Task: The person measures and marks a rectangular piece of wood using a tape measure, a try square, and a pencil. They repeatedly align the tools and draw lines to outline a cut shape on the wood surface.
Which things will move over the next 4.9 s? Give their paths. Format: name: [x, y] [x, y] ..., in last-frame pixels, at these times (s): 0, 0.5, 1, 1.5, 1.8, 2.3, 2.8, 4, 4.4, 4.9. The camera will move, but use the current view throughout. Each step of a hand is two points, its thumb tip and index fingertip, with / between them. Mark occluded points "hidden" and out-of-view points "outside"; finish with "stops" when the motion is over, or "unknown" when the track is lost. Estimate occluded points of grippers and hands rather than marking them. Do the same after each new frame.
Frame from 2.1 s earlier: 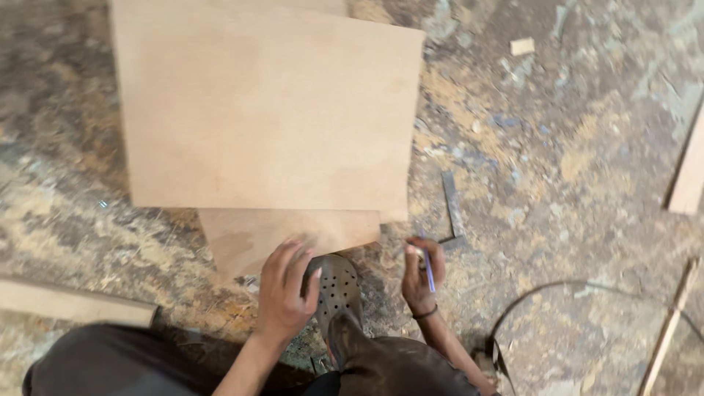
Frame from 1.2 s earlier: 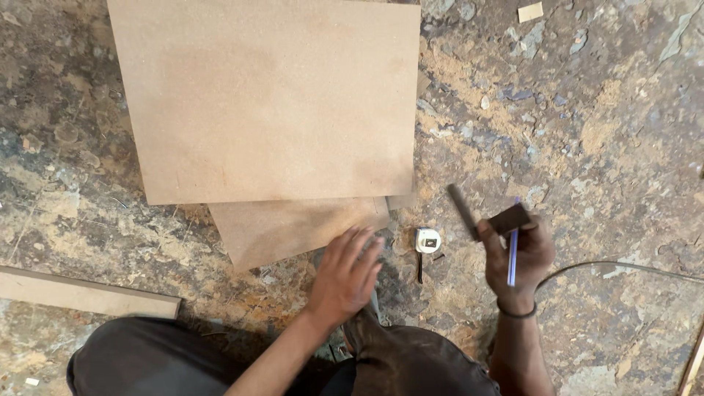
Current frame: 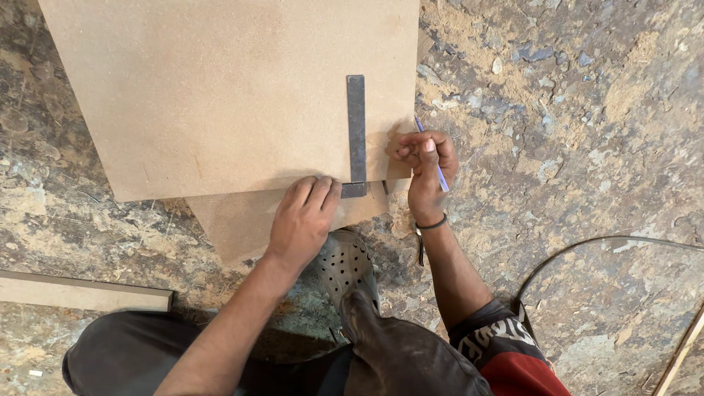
metal try square: [356, 143] [357, 143] [356, 143] [357, 143] [357, 142] [356, 144] [243, 150] [244, 166] [232, 159] [232, 159]
purple pencil: [432, 156] [407, 193] [392, 197] [393, 188] [399, 185] [415, 199] [399, 151] [328, 125] stops
large rectangular MDF board: [244, 68] [244, 68] [244, 68] [244, 68] [244, 68] [244, 68] [260, 68] [273, 28] stops
left hand: [324, 199]/[335, 182] [324, 198]/[336, 185] [325, 200]/[333, 185] [326, 200]/[333, 184] [325, 196]/[332, 185] [321, 196]/[332, 185] [265, 212]/[258, 193] [254, 233]/[256, 204] [249, 226]/[249, 198] [253, 226]/[251, 205]
right hand: [430, 140]/[416, 139] [395, 179]/[388, 175] [377, 187]/[376, 175] [381, 181]/[378, 171] [383, 169]/[376, 163] [398, 184]/[389, 181] [377, 142]/[384, 124] [314, 166]/[304, 117] [316, 154]/[303, 116] [315, 150]/[305, 116]

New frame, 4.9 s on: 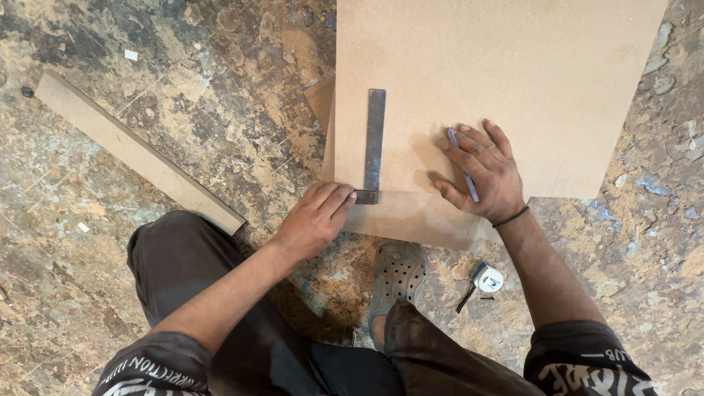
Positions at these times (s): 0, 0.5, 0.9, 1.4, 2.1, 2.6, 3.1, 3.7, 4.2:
metal try square: [373, 154] [373, 153] [373, 154] [375, 153] [374, 152] [374, 154] [397, 21] [347, 111] [411, 146]
purple pencil: [463, 164] [464, 164] [463, 165] [409, 208] [411, 208] [410, 202] [504, 211] [511, 141] [505, 248]
large rectangular MDF board: [484, 75] [484, 75] [484, 75] [484, 75] [484, 75] [484, 75] [476, 95] [475, 80] [443, 100]
left hand: [339, 213]/[349, 195] [339, 212]/[349, 195] [340, 209]/[348, 196] [338, 213]/[347, 196] [339, 212]/[342, 204] [338, 212]/[343, 201] [365, 97]/[382, 62] [331, 173]/[331, 151] [365, 193]/[374, 176]
right hand: [436, 180]/[444, 149] [435, 180]/[446, 150] [435, 180]/[446, 152] [396, 196]/[392, 191] [393, 187]/[391, 195] [390, 184]/[391, 186] [478, 197]/[499, 184] [480, 128]/[509, 107] [487, 232]/[506, 225]

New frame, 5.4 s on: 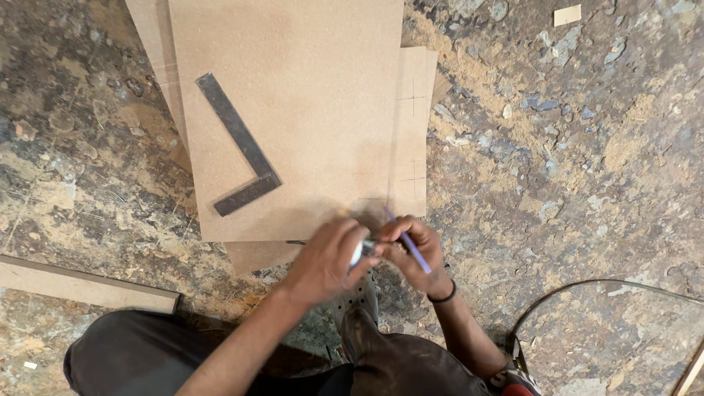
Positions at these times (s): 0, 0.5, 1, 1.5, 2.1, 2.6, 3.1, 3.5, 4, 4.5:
purple pencil: [408, 241] [405, 204] [406, 206] [419, 231] [411, 224] [409, 222] [409, 221] [408, 222] [437, 220] [420, 52]
small tape measure: [359, 253] [297, 205] [295, 209] [296, 206] [297, 206] [296, 205] [296, 204] [295, 205] [298, 202] [300, 22]
left hand: [372, 251]/[366, 235] [313, 199]/[313, 194] [317, 200]/[311, 194] [318, 199]/[312, 195] [319, 199]/[312, 195] [319, 198]/[312, 195] [319, 197]/[312, 195] [317, 198]/[310, 195] [318, 197]/[314, 194] [324, 4]/[319, 5]
right hand: [383, 247]/[386, 244] [381, 196]/[391, 186] [386, 199]/[393, 192] [400, 214]/[394, 208] [387, 215]/[390, 209] [386, 218]/[389, 208] [387, 214]/[389, 205] [386, 218]/[388, 207] [417, 200]/[412, 194] [392, 30]/[403, 14]

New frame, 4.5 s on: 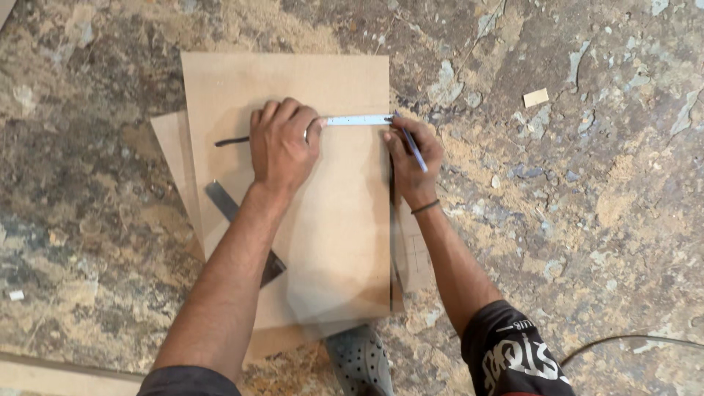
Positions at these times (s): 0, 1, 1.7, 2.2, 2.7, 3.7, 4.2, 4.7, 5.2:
metal try square: [229, 207] [229, 207] [229, 207] [229, 207] [229, 207] [229, 207] [229, 207] [273, 239] [363, 279]
purple pencil: [410, 143] [411, 123] [420, 133] [419, 130] [420, 129] [424, 286] [438, 342] [408, 294] [410, 298]
small tape measure: [301, 128] [292, 124] [293, 125] [293, 124] [292, 124] [392, 286] [395, 315] [397, 341] [397, 341]
left hand: [322, 114]/[318, 116] [315, 116]/[307, 109] [314, 118]/[307, 111] [314, 118]/[307, 111] [315, 116]/[307, 111] [411, 279]/[399, 249] [412, 363]/[409, 328] [282, 288]/[286, 276] [338, 337]/[348, 313]
right hand: [384, 127]/[391, 114] [390, 114]/[391, 106] [395, 127]/[396, 121] [390, 125]/[393, 118] [390, 126]/[393, 119] [412, 275]/[410, 254] [432, 315]/[429, 306] [384, 285]/[397, 270] [385, 294]/[395, 277]

